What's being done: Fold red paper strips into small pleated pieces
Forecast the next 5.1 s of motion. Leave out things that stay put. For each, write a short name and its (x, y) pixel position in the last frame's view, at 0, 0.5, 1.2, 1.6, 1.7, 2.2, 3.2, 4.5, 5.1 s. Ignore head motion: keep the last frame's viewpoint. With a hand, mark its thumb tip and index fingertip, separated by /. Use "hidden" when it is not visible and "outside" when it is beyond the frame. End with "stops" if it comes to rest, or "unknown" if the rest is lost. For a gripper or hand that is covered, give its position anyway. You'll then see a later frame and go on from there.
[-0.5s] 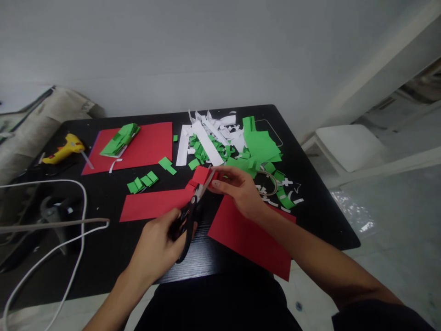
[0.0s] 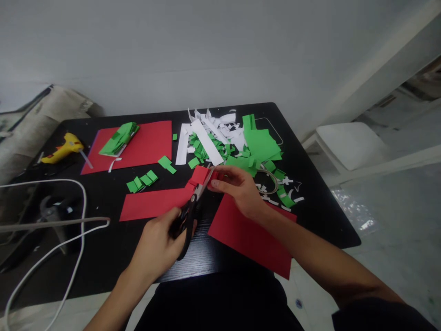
black-handled scissors: (193, 201) (194, 201) (196, 201) (196, 202) (196, 202) (196, 201) (196, 201) (173, 181) (177, 179)
left hand: (194, 222)/(182, 230) (195, 224)/(185, 231) (197, 223)/(188, 230) (198, 223)/(188, 229) (198, 223)/(188, 229) (197, 221)/(187, 228) (196, 220)/(189, 227) (175, 199)/(167, 204) (178, 189)/(175, 186)
right hand: (212, 183)/(212, 170) (212, 183)/(213, 170) (212, 183)/(215, 171) (213, 183)/(215, 171) (213, 183)/(215, 171) (212, 183)/(215, 171) (212, 183)/(215, 171) (210, 183)/(213, 169) (205, 193)/(208, 176)

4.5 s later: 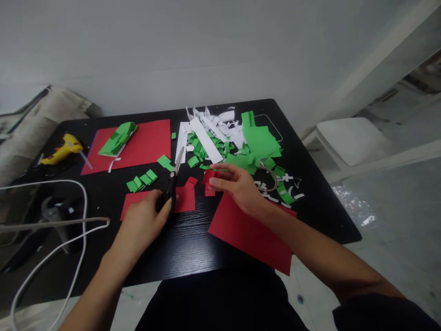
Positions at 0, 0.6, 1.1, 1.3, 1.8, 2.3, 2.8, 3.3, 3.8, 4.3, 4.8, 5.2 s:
black-handled scissors: (172, 179) (176, 178) (182, 171) stops
small creased red paper strip: (210, 177) (206, 182) (197, 183) (200, 186) (203, 187) stops
left hand: (174, 198)/(167, 203) (177, 187)/(174, 185) (192, 178)/(192, 182) (196, 183)/(196, 183) (199, 188)/(196, 180) (197, 188)/(193, 184) (200, 191)/(199, 182) (200, 190)/(201, 187) (200, 190)/(203, 188) (196, 189)/(199, 188) (193, 186)/(195, 181) (196, 189)/(201, 187)
right hand: (209, 181)/(211, 167) (204, 191)/(207, 175) (205, 187)/(208, 176) (206, 185)/(207, 176) (204, 191)/(204, 185) (209, 185)/(211, 183) (205, 190)/(205, 184) (205, 190)/(203, 185) (207, 189)/(202, 187) (205, 190)/(206, 188) (201, 193)/(204, 178) (203, 193)/(204, 181)

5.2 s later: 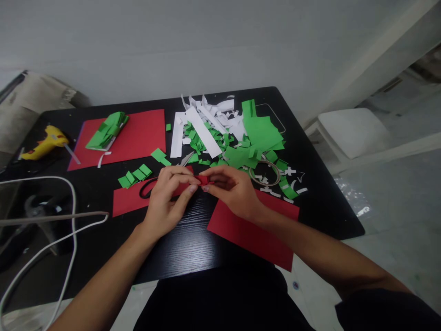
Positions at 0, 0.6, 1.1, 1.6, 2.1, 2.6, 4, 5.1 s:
left hand: (193, 185)/(198, 182) (195, 187)/(202, 184) (196, 186)/(197, 183) (196, 184)/(189, 181) (199, 184)/(195, 180) (193, 185)/(196, 183) (198, 186)/(191, 175) (192, 185)/(197, 185)
right hand: (201, 189)/(202, 176) (204, 186)/(204, 178) (204, 186)/(207, 182) (202, 186)/(211, 175) (201, 184)/(204, 184) (200, 187)/(203, 179) (201, 189)/(202, 187) (207, 181)/(202, 183)

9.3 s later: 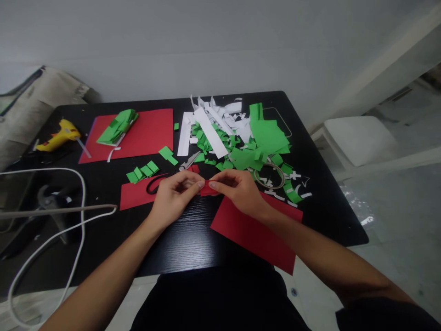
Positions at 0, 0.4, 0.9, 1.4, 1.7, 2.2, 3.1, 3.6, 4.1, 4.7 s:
small creased red paper strip: (207, 185) (207, 186) (208, 185) (206, 184) (209, 182) (207, 183) (207, 187) (206, 191) (204, 201) (204, 197)
left hand: (205, 183)/(203, 183) (206, 184)/(204, 185) (205, 185)/(208, 181) (204, 184)/(205, 176) (206, 184)/(205, 182) (205, 184)/(204, 182) (207, 183)/(206, 188) (206, 185)/(201, 199) (203, 197)/(198, 210) (202, 193)/(192, 206)
right hand: (207, 185)/(209, 184) (206, 187)/(207, 185) (209, 185)/(210, 181) (207, 187)/(210, 180) (206, 188)/(208, 180) (206, 187)/(208, 184) (206, 184)/(210, 198) (202, 192)/(208, 204) (202, 205)/(208, 213) (203, 201)/(211, 208)

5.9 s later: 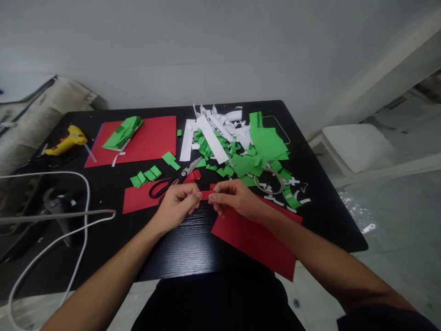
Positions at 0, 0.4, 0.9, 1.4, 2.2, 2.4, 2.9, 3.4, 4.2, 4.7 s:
small creased red paper strip: (206, 195) (206, 195) (206, 191) (208, 186) stops
left hand: (203, 192)/(193, 209) (204, 192)/(194, 208) (210, 196)/(208, 187) (210, 192)/(208, 184) (206, 189)/(205, 185) (207, 188)/(204, 185) (204, 185)/(203, 182) (204, 185)/(205, 179) (201, 190)/(205, 186) (207, 194)/(209, 189)
right hand: (207, 197)/(213, 205) (207, 197)/(213, 205) (209, 192)/(216, 202) (208, 193)/(211, 187) (209, 191)/(210, 181) (208, 191)/(210, 182) (209, 189)/(209, 180) (212, 186)/(208, 180) (208, 195)/(212, 189) (212, 188)/(213, 183)

